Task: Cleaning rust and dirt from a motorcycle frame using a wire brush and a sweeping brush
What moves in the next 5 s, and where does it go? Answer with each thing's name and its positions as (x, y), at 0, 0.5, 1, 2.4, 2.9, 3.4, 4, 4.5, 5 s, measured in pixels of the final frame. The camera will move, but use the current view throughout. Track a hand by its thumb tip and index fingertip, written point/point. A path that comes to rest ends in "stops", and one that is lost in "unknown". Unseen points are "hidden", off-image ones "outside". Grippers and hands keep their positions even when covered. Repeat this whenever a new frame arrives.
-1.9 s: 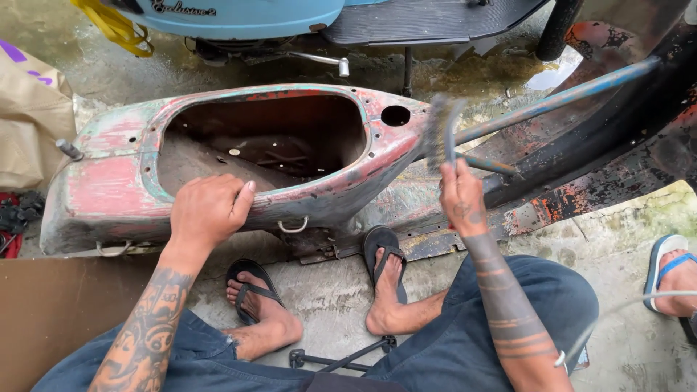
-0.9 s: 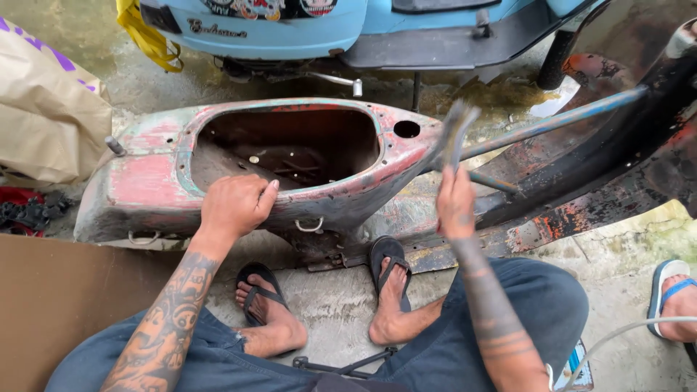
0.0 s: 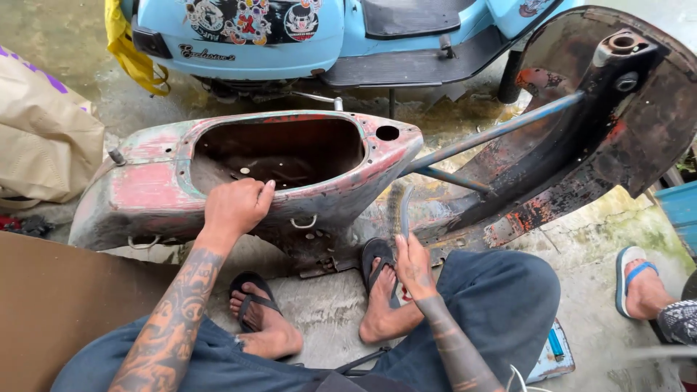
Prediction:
wire brush with red handle: (403, 226) (404, 191) (431, 138) (424, 160) (409, 250) (366, 269) (381, 259) (381, 189) (365, 208)
left hand: (272, 186)/(253, 207) (274, 186)/(254, 203) (275, 184)/(257, 202) (275, 184)/(258, 201) (294, 204)/(286, 181) (375, 178)/(359, 169) (309, 196)/(304, 186) (273, 202)/(257, 197) (274, 201)/(255, 199)
right hand: (401, 235)/(397, 251) (400, 205)/(399, 217) (428, 143)/(426, 158) (420, 171)/(412, 182) (407, 252)/(399, 263) (364, 268)/(360, 280) (373, 265)/(371, 271) (378, 195)/(369, 209) (360, 220)/(363, 233)

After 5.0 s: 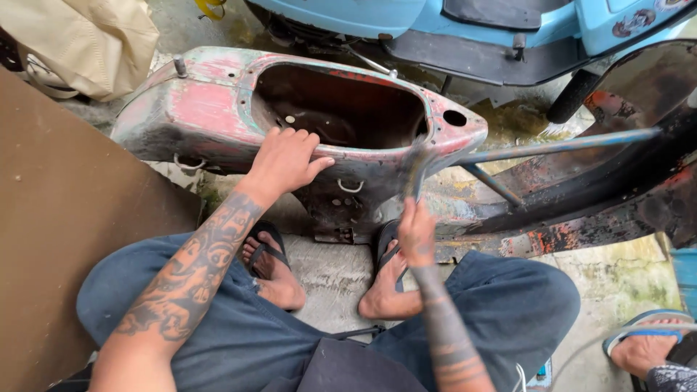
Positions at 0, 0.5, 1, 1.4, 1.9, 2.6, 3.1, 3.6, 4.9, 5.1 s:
wire brush with red handle: (414, 189) (450, 189) (479, 178) (494, 153) (482, 151) (477, 163) (480, 176) (489, 161) (478, 171) (499, 133)
right hand: (407, 200)/(404, 214) (444, 201)/(436, 216) (476, 185)/(467, 199) (486, 162)/(478, 175) (476, 161)/(468, 175) (476, 173)/(469, 184) (476, 182)/(465, 201) (488, 169)/(479, 189) (475, 177)/(464, 193) (495, 141)/(489, 157)

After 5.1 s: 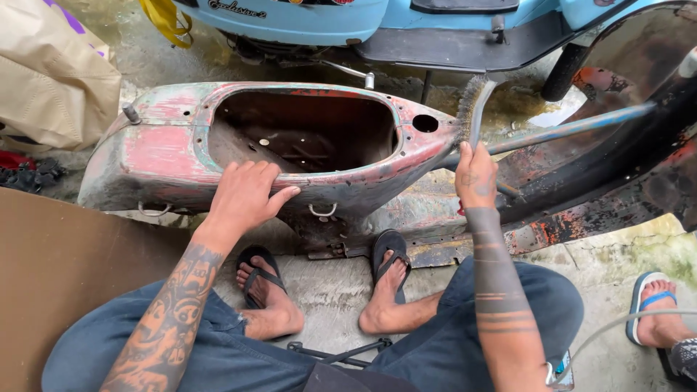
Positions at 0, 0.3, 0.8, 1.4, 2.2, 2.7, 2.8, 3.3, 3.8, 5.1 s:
wire brush with red handle: (470, 133) (456, 168) (463, 160) (470, 133) (479, 137) (479, 150) (463, 173) (457, 184) (457, 173) (501, 274)
left hand: (296, 191)/(274, 180) (299, 192)/(273, 183) (296, 190)/(269, 187) (300, 191)/(277, 179) (299, 190)/(277, 178) (299, 192)/(277, 180) (296, 193)/(276, 180) (296, 195)/(275, 183) (295, 194)/(276, 181) outside/(315, 386)
right hand: (467, 143)/(465, 159) (450, 181)/(448, 190) (459, 171)/(458, 187) (461, 143)/(459, 158) (475, 144)/(469, 163) (472, 158)/(467, 173) (457, 181)/(454, 193) (450, 191)/(445, 209) (450, 180)/(445, 198) (490, 278)/(482, 300)

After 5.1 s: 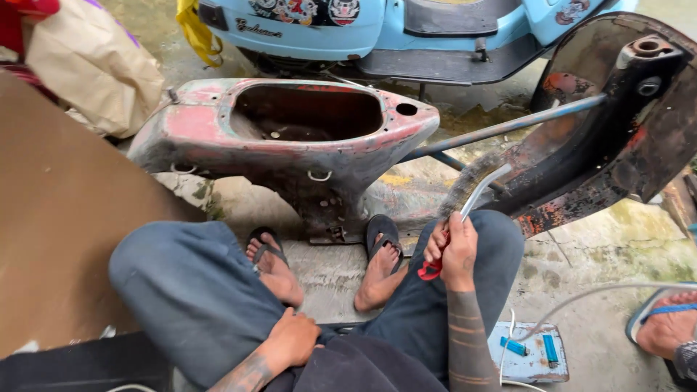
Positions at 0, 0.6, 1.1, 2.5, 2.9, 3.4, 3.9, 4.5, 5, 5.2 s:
wire brush with red handle: (464, 209) (495, 160) (464, 101) (449, 112) (437, 121) (433, 121) (441, 116) (434, 121) (445, 113) (451, 112)
left hand: (325, 350)/(313, 342) (335, 306)/(333, 307) (326, 149)/(320, 133) (331, 164)/(313, 158) stops
right hand: (455, 212)/(450, 233) (496, 165)/(477, 178) (470, 112)/(472, 107) (449, 123)/(453, 122) (443, 133)/(444, 133) (436, 132)/(438, 130) (444, 129)/(447, 128) (439, 132)/(441, 135) (447, 129)/(452, 129) (454, 125)/(457, 126)

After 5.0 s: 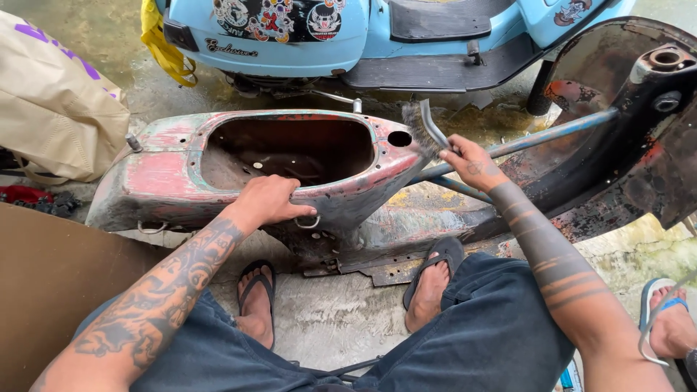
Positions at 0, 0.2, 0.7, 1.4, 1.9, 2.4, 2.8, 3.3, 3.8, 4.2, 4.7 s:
wire brush with red handle: (438, 137) (444, 136) (446, 140) (451, 143) (439, 127) (425, 125) (417, 143) (416, 149) (406, 146) (430, 131) (437, 145)
right hand: (441, 155)/(446, 154) (448, 150)/(451, 151) (451, 158)/(454, 156) (448, 158)/(458, 159) (448, 136)/(445, 129) (430, 129)/(427, 121) (423, 150)/(420, 141) (420, 155)/(419, 146) (408, 152)/(402, 143) (433, 138)/(434, 128) (435, 156)/(444, 156)

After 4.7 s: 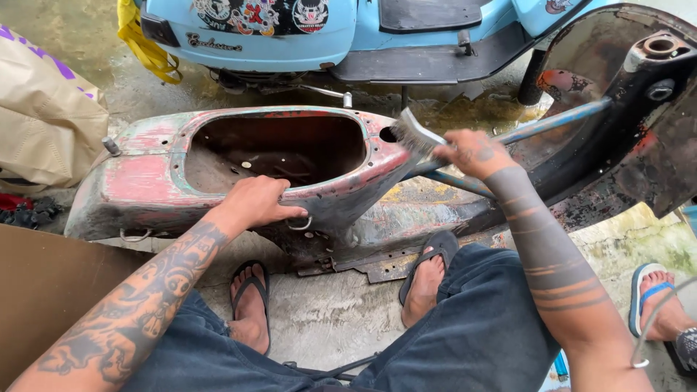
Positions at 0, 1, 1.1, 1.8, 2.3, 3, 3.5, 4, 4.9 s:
wire brush with red handle: (432, 139) (418, 214) (429, 172) (430, 171) (361, 250) (402, 199) (375, 240) (391, 214) (399, 188)
left hand: (303, 213)/(279, 200) (306, 214)/(287, 197) (306, 214)/(286, 198) (307, 213)/(285, 198) (177, 165)/(238, 181) outside unknown
right hand: (431, 151)/(439, 151) (415, 213)/(413, 222) (423, 173)/(421, 187) (417, 173)/(417, 183) (357, 250)/(358, 260) (400, 200)/(400, 210) (373, 236)/(381, 230) (392, 210)/(391, 217) (392, 192)/(389, 203)

